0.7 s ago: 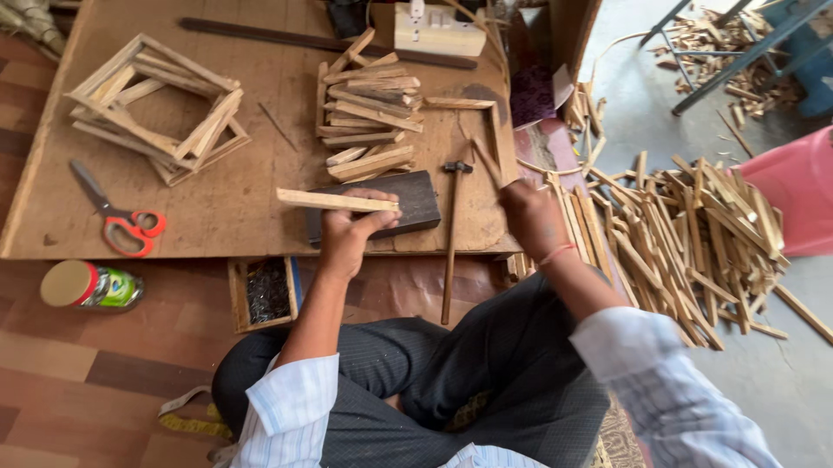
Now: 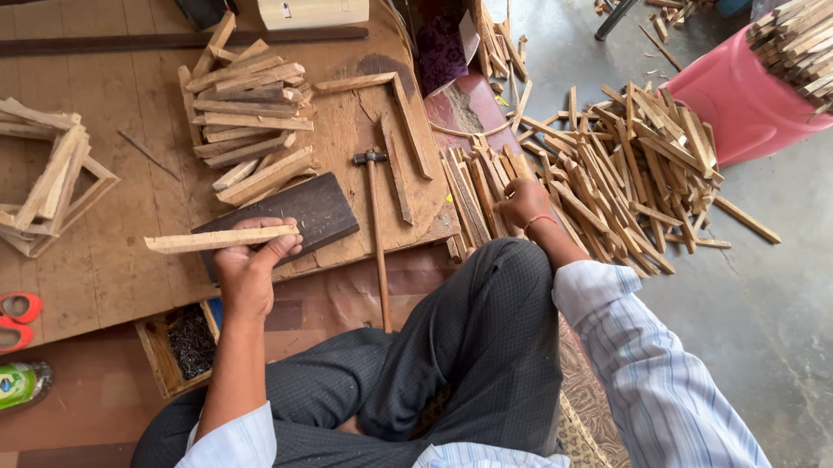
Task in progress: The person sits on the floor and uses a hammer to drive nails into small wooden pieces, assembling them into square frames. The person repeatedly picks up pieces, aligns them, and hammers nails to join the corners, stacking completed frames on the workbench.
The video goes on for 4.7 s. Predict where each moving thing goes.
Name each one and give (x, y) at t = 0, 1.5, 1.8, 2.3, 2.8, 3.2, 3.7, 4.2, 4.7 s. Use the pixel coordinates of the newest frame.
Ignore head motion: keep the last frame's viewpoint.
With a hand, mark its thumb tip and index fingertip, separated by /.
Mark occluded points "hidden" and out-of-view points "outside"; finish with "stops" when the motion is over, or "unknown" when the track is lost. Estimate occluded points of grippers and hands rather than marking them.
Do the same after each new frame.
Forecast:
wooden-handled hammer: (377, 234) (377, 234) (377, 234) (377, 234) (373, 179) (350, 179) (353, 184) (344, 195) (360, 185)
pale mitred wooden strip: (221, 239) (172, 211) (168, 215) (174, 227) (194, 217) (204, 215) (201, 211) (196, 216) (181, 222)
narrow wooden strip: (510, 175) (273, 195) (271, 198) (263, 203) hidden hidden hidden hidden (268, 211)
left hand: (288, 232)/(279, 222) (227, 209)/(223, 185) (226, 214)/(220, 190) (222, 212)/(215, 201) (232, 201)/(221, 197) (236, 194)/(229, 189) (240, 188)/(236, 179) (239, 193)/(229, 182) (231, 196)/(219, 188)
right hand: (487, 205)/(501, 191) (258, 234)/(265, 220) (252, 235)/(260, 222) (277, 240)/(277, 203) (399, 246)/(389, 250) (439, 259)/(433, 225) (446, 251)/(439, 222) (443, 247)/(431, 219) (440, 249)/(437, 229)

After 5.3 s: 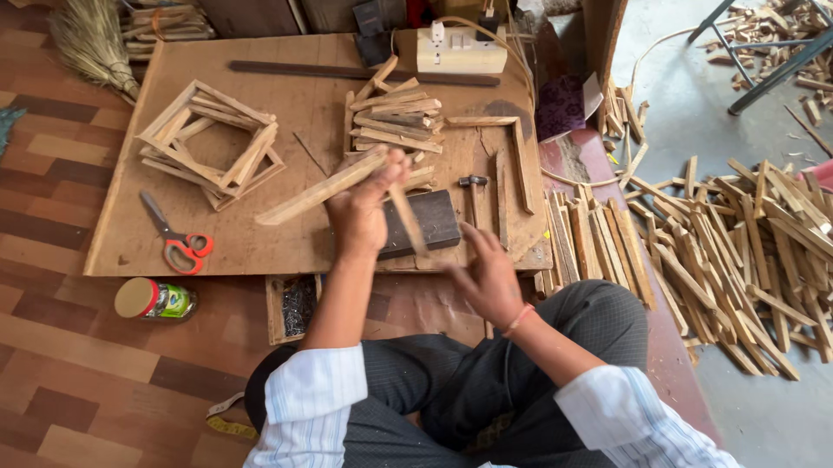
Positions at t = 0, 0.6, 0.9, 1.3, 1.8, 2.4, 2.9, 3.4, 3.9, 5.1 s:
wooden-handled hammer: (478, 241) (478, 241) (478, 241) (478, 241) (478, 241) (478, 241) (478, 241) (478, 241) (478, 241) (479, 182)
pale mitred wooden strip: (323, 190) (475, 119) stops
narrow wooden strip: (407, 218) (514, 169) stops
light mitred wooden strip: hidden hidden (386, 154) (385, 202) (355, 206) (331, 194) (323, 198) (322, 196) (318, 200) (325, 199)
narrow tan wooden strip: hidden hidden hidden (603, 224) (615, 159) (396, 206) (391, 207) (390, 206) (383, 205) (382, 210)
left hand: (391, 167)/(387, 154) (389, 161)/(398, 139) (390, 161)/(394, 143) (398, 213)/(392, 195) (403, 213)/(393, 200) (388, 187)/(377, 172) (383, 189)/(381, 173) (381, 190)/(380, 172) (376, 182)/(371, 173) (385, 177)/(380, 171)
right hand: (447, 271)/(467, 232) (508, 178)/(526, 164) (580, 207)/(593, 206) (571, 248)/(588, 239) (582, 187)/(585, 178) (401, 213)/(407, 211) (395, 215)/(396, 212) (394, 213)/(393, 208) (419, 233)/(427, 208) (529, 251)/(526, 222)

